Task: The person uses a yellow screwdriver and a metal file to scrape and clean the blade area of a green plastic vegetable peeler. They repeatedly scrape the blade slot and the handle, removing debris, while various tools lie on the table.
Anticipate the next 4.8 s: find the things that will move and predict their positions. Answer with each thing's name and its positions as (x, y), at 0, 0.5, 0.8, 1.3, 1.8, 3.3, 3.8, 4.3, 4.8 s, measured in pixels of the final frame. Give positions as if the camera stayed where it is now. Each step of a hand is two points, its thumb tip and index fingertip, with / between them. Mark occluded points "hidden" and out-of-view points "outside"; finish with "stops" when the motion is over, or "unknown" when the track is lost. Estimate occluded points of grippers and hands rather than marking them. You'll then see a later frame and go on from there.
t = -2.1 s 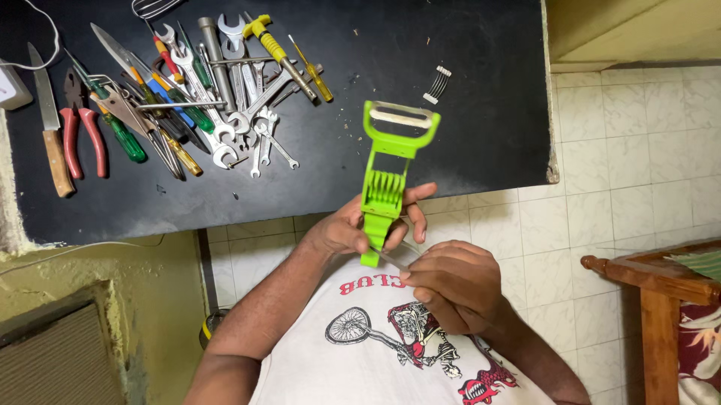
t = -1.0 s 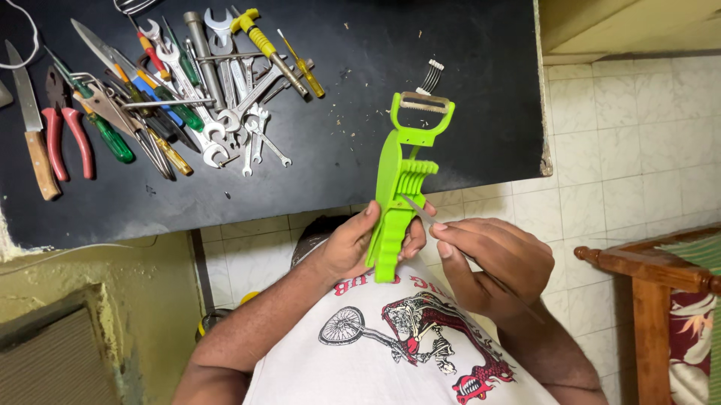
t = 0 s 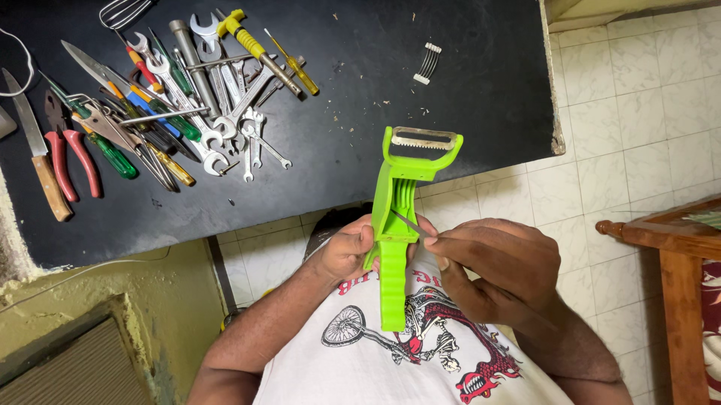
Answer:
green plastic vegetable peeler: (399, 207) (402, 206) (395, 201) (395, 203) (398, 206) (393, 199) (399, 207) (389, 193) (384, 206)
thin metal file: (426, 235) (422, 234) (450, 214) (447, 231) (439, 231) (435, 222) (457, 241) (458, 227) (428, 224)
left hand: (363, 231)/(426, 232) (369, 230)/(419, 235) (364, 229)/(415, 223) (364, 224)/(418, 224) (369, 231)/(418, 219) (370, 222)/(419, 216) (376, 235)/(423, 222) (364, 220)/(417, 213) (355, 226)/(408, 201)
right hand: (445, 253)/(435, 242) (437, 260)/(426, 245) (463, 229)/(458, 219) (463, 244)/(461, 237) (458, 247)/(447, 237) (451, 235)/(443, 230) (442, 219)/(437, 214) (467, 233)/(462, 231) (449, 239)/(438, 228)

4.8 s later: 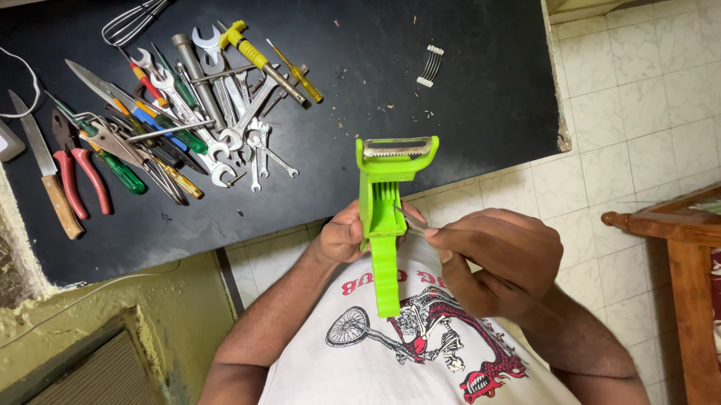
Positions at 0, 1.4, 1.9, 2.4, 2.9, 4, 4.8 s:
green plastic vegetable peeler: (383, 208) (351, 179) (370, 217) (370, 228) (379, 230) (369, 266) (401, 244)
thin metal file: (426, 227) (453, 224) (489, 241) (491, 245) (506, 254) (520, 243) (509, 231)
left hand: (354, 230)/(407, 202) (325, 207)/(386, 207) (341, 232)/(398, 183) (342, 244)/(399, 180) (349, 262)/(398, 218) (353, 267)/(374, 230) (377, 225)/(375, 196)
right hand: (448, 241)/(435, 231) (470, 235)/(464, 235) (482, 226)/(476, 224) (480, 227)/(476, 224) (486, 235)/(481, 229) (500, 233)/(495, 223) (471, 222)/(466, 208)

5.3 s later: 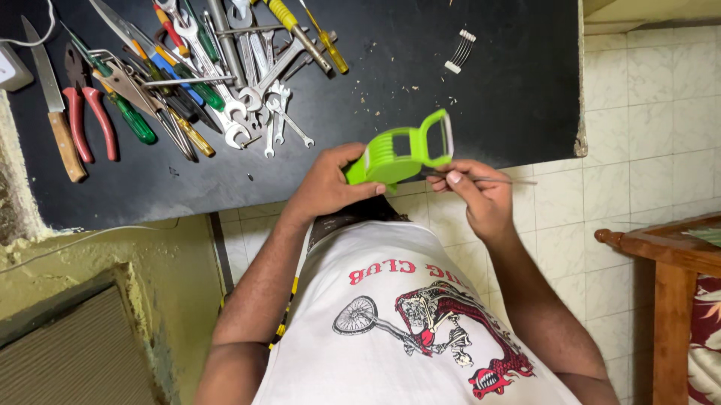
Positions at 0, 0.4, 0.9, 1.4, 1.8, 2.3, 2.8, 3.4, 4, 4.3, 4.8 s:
green plastic vegetable peeler: (392, 160) (387, 193) (413, 200) (420, 199) (423, 196) (441, 211) (426, 161) (405, 135) (395, 146) (391, 157) (394, 158)
thin metal file: (475, 178) (471, 186) (524, 195) (502, 223) (486, 213) (507, 204) (487, 169) (458, 170) (438, 149) (435, 155) (458, 160)
left hand: (382, 190)/(381, 165) (381, 191)/(385, 158) (390, 179)/(381, 163) (391, 185)/(385, 150) (394, 206)/(400, 164) (382, 210)/(398, 166) (421, 192)/(393, 154) (424, 166)/(382, 116) (390, 153)/(389, 149) (388, 174)/(391, 158) (379, 178)/(382, 160)
right hand: (453, 174)/(440, 164) (453, 181)/(445, 172) (504, 187)/(495, 171) (491, 210)/(477, 205) (482, 224)/(476, 220) (490, 196)/(487, 192) (484, 148)/(474, 133) (450, 151)/(449, 137) (416, 137)/(429, 110) (413, 146)/(425, 119) (447, 172)/(449, 129)

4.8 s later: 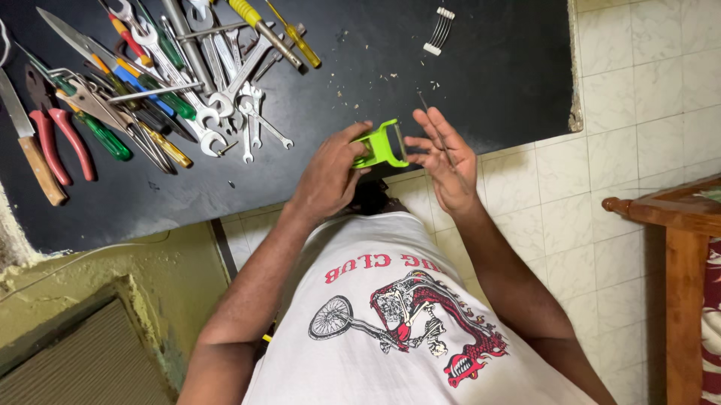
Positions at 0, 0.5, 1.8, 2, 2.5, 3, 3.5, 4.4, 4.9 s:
green plastic vegetable peeler: (375, 147) (374, 217) (405, 242) (411, 233) (422, 210) (449, 174) (474, 149) (385, 65) (377, 35)
thin metal file: (443, 144) (494, 212) (499, 222) (499, 212) (491, 196) (503, 166) (517, 137) (537, 50) (523, 79)
left hand: (362, 169)/(361, 151) (361, 270)/(349, 208) (393, 306)/(393, 235) (397, 298)/(396, 229) (411, 269)/(410, 205) (442, 224)/(435, 166) (470, 199)/(453, 144) (386, 20)/(358, 37) outside
right hand: (430, 157)/(432, 112) (451, 209)/(442, 193) (426, 217)/(425, 204) (425, 215)/(422, 200) (439, 191)/(431, 179) (463, 161)/(456, 147) (472, 145)/(467, 132) (502, 43)/(497, 39) (501, 66)/(497, 62)

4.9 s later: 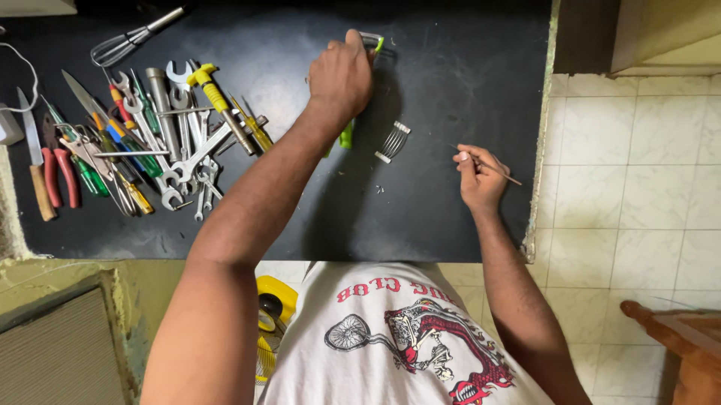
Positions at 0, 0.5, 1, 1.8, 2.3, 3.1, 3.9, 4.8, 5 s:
green plastic vegetable peeler: (350, 107) (304, 82) (275, 245) (251, 318) (273, 309) (274, 292) (268, 291) (267, 300) (272, 295)
thin metal file: (488, 165) (496, 164) (450, 165) (287, 282) (383, 301) (375, 268) (421, 290) (389, 282) (379, 283)
left hand: (367, 53)/(352, 55) (290, 43)/(285, 49) (239, 278)/(272, 236) (237, 383)/(238, 317) (261, 368)/(253, 307) (273, 361)/(266, 301) (267, 358)/(262, 302) (270, 351)/(257, 303) (279, 343)/(264, 298)
right hand: (467, 150)/(465, 145) (471, 149)/(468, 143) (435, 161)/(424, 158) (301, 297)/(294, 286) (315, 282)/(315, 265) (322, 265)/(317, 261) (352, 271)/(330, 263) (338, 272)/(326, 266) (333, 269)/(322, 262)

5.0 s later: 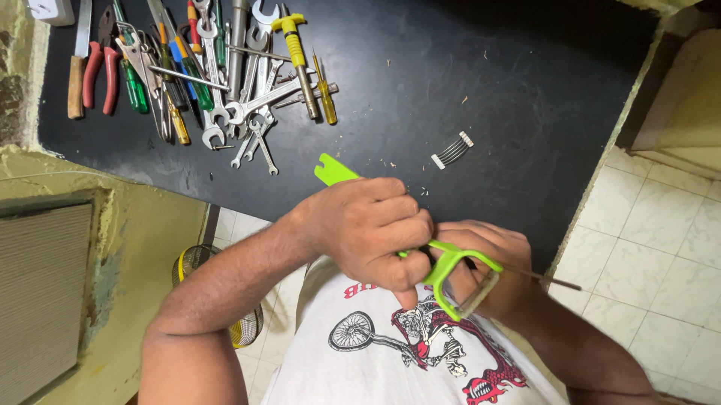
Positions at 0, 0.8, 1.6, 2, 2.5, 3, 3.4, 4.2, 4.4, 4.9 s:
green plastic vegetable peeler: (421, 254) (398, 127) (429, 68) (411, 79) (406, 71) (382, 159) (396, 225) (399, 292) (414, 287) (422, 241)
thin metal file: (507, 268) (545, 176) (540, 179) (538, 179) (537, 176) (556, 175) (534, 178) (529, 324) (537, 308) (568, 299)
left hand: (417, 304)/(417, 255) (417, 121)/(391, 103) (408, 94)/(405, 61) (397, 103)/(385, 82) (395, 103)/(382, 83) (357, 189)/(390, 168) (371, 251)/(390, 216) (364, 273)/(393, 239) (375, 269)/(402, 235) (388, 269)/(406, 206)
right hand: (449, 245)/(441, 235) (517, 179)/(508, 178) (522, 183)/(524, 192) (522, 180)/(524, 189) (522, 180)/(524, 186) (538, 176)/(530, 178) (515, 183)/(505, 175) (458, 293)/(473, 280) (480, 276)/(491, 267) (488, 260)/(502, 252)

